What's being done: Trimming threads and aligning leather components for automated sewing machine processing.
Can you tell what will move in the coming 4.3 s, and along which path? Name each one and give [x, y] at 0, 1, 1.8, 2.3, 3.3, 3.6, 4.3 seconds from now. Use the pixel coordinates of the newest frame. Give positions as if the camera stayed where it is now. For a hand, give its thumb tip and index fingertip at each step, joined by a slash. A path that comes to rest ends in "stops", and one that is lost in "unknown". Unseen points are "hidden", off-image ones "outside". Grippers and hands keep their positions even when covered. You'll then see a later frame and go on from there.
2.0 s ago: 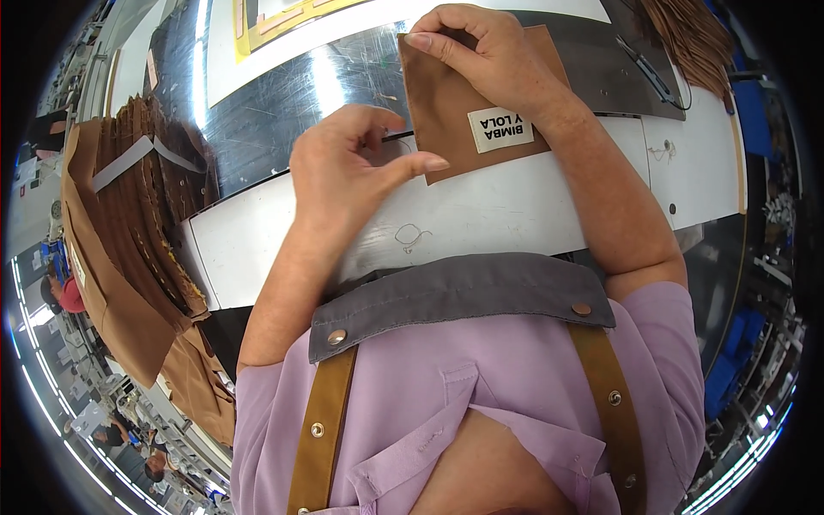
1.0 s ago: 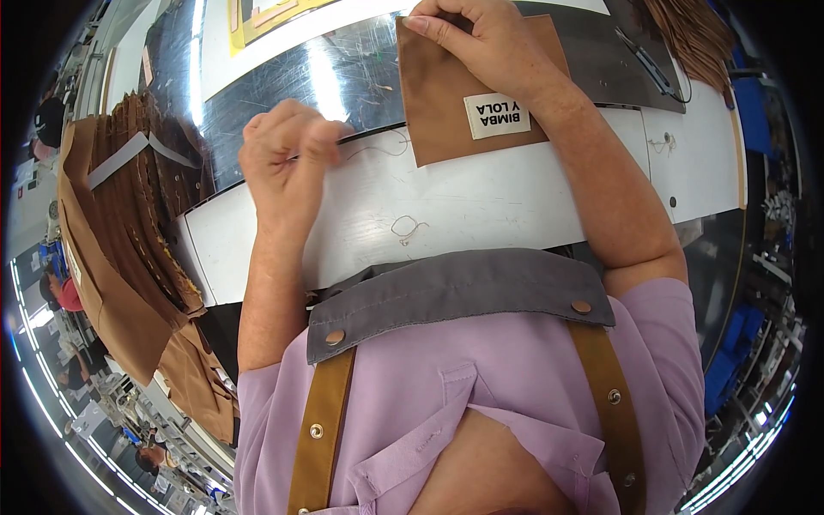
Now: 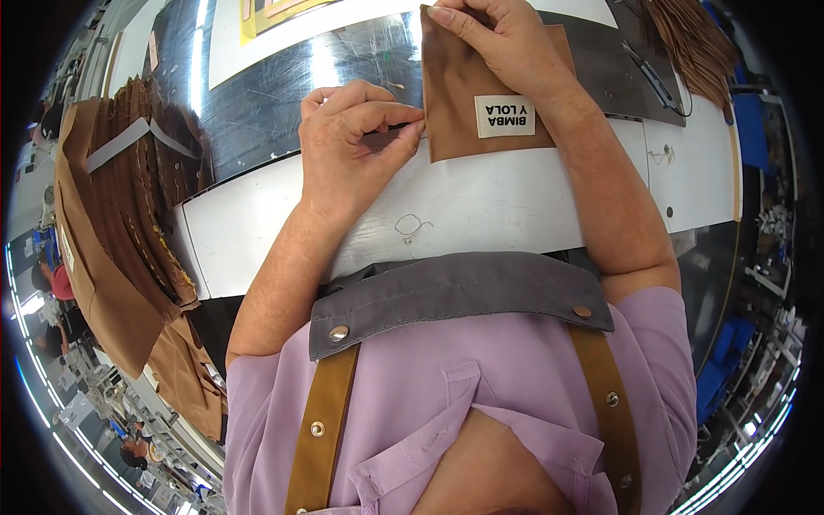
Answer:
small brown pocket piece with logo label: [493, 90] [485, 103] [516, 68] stops
brown panel with sewn pocket and white strip: [98, 255] [98, 255] [92, 258] [78, 237] [67, 240] [43, 147] [163, 15]
left hand: [414, 129]/[414, 118] [443, 155]/[438, 156] [103, 153]/[70, 141] [33, 216]/[35, 209] unknown
right hand: [435, 13]/[433, 22] [448, 29]/[459, 29] [476, 61]/[464, 21] [476, 58]/[460, 21] [477, 59]/[459, 22] [478, 67]/[465, 25] [486, 72]/[477, 32]

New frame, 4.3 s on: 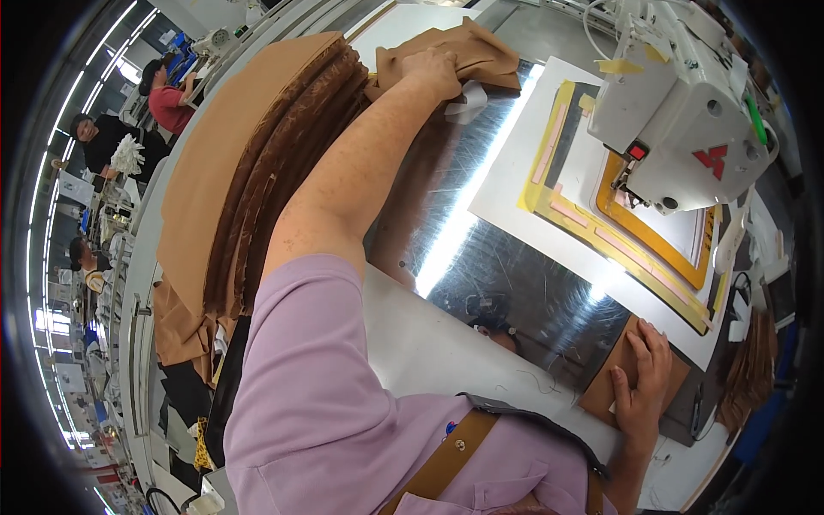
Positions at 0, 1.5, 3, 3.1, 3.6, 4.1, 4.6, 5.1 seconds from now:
brown panel with sewn pocket and white strip: [457, 58] [403, 44] stops
large plain brown notched panel: [225, 142] [225, 142] [511, 408] [555, 390] [556, 376] [591, 402] [621, 397] [597, 335]
left hand: [448, 75]/[442, 57] [425, 231]/[399, 187] [500, 410]/[505, 406] [510, 428]/[528, 417] [491, 303]/[501, 250] [533, 306]/[541, 313] [556, 248]/[551, 229] [554, 180]/[546, 173]
right hand: [614, 367]/[632, 335] [629, 356]/[643, 318] [655, 374]/[626, 337] [676, 358]/[634, 324] [680, 321]/[672, 306] [636, 330]/[677, 270] [688, 343]/[688, 338] [686, 277]/[688, 282]

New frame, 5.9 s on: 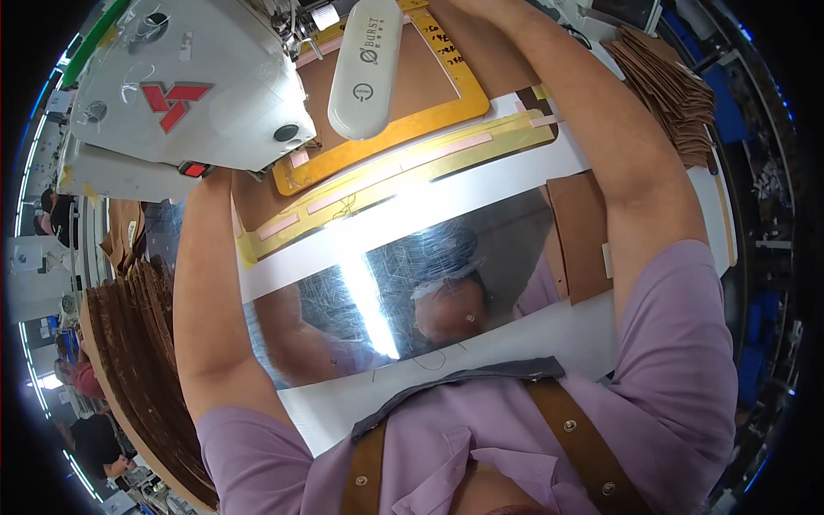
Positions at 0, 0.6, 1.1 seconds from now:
large plain brown notched panel: [406, 90] [419, 76] [370, 102]
left hand: [239, 152]/[233, 141] [314, 241]/[277, 191] [295, 236]/[264, 210]
right hand: outside [535, 144]/[538, 93] [548, 147]/[538, 102]

